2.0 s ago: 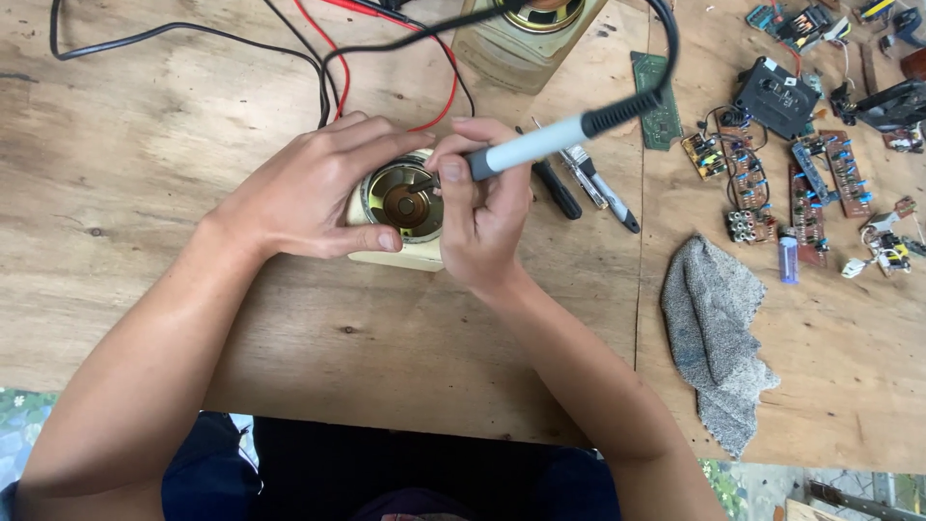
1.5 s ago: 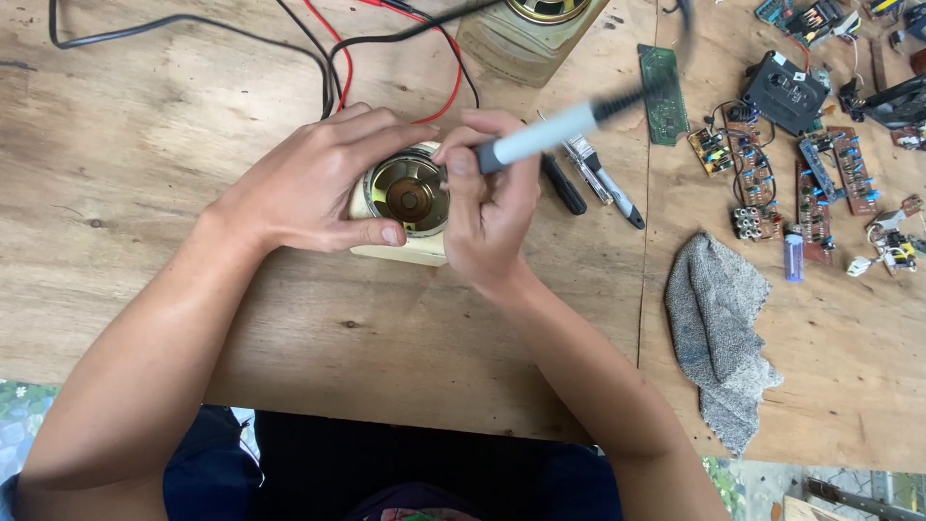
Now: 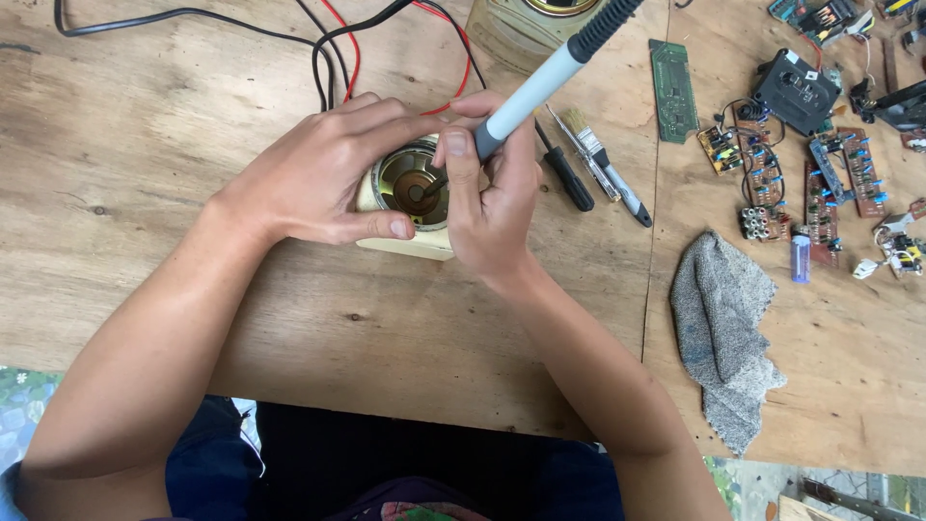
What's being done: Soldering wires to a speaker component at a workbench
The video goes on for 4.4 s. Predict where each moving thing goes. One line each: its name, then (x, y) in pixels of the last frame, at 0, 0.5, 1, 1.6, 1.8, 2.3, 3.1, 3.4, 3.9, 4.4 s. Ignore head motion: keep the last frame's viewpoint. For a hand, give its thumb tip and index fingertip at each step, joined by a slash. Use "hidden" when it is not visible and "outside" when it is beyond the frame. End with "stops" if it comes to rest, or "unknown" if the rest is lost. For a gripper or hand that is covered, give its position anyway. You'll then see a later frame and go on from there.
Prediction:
light blue and grey soldering iron: (524, 101) (547, 120) (530, 107) (555, 141) (528, 111) (542, 129) (543, 123) (553, 132) (517, 98) (562, 131)
right hand: (459, 132)/(460, 110) (472, 136)/(476, 106) (462, 133)/(464, 110) (473, 146)/(479, 115) (454, 138)/(457, 108) (466, 147)/(468, 115) (467, 140)/(471, 111) (470, 141)/(477, 109) (450, 135)/(451, 104) (475, 148)/(479, 115)

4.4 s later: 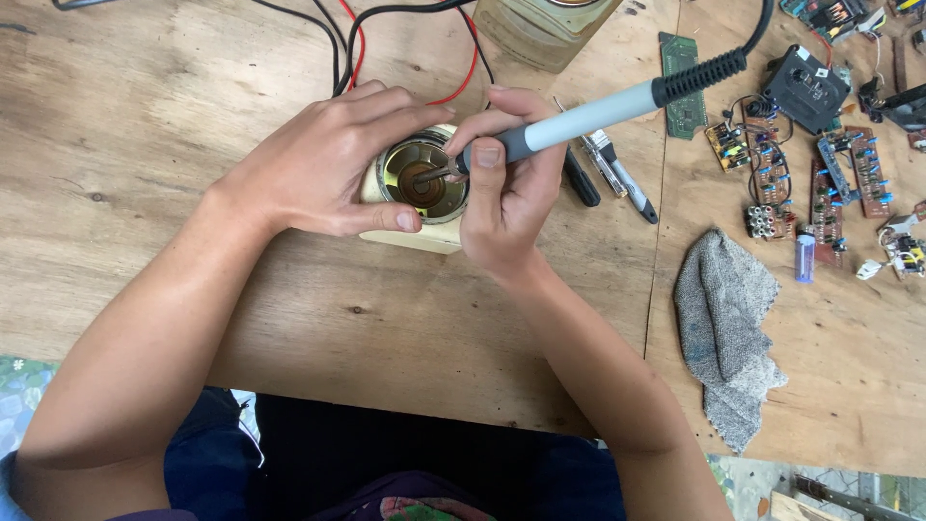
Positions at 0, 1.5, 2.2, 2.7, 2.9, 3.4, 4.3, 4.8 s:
light blue and grey soldering iron: (576, 123) (538, 93) (557, 96) (556, 103) (566, 121) (548, 116) (540, 94) (549, 103)
right hand: (486, 140)/(490, 105) (467, 126)/(472, 100) (480, 129)/(481, 109) (479, 126)/(480, 109) (490, 135)/(493, 116) (472, 133)/(478, 106) (472, 123)/(477, 95) (475, 126)/(480, 97)

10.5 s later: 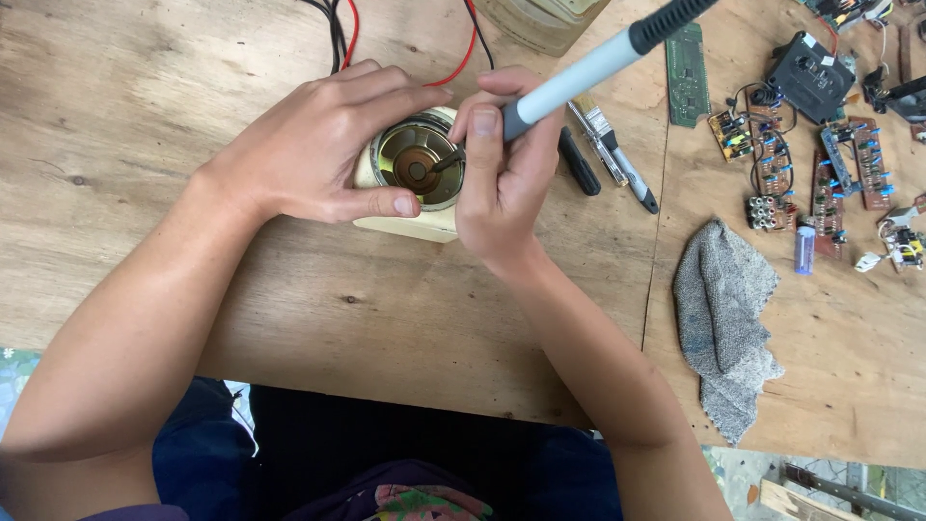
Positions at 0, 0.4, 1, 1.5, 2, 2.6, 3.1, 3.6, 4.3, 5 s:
light blue and grey soldering iron: (564, 87) (563, 91) (560, 85) (552, 83) (547, 81) (539, 77) (536, 77) (533, 78) stops
left hand: (421, 216)/(445, 95) (422, 216)/(446, 97) (428, 207)/(448, 95) (428, 208)/(450, 92) (429, 208)/(450, 96) (428, 205)/(451, 96) stops
right hand: (487, 115)/(484, 88) (485, 115)/(482, 90) (481, 115)/(477, 92) (474, 113)/(472, 93) (471, 113)/(466, 95) (466, 111)/(460, 93) (465, 110)/(460, 93) (462, 109)/(455, 96) stops

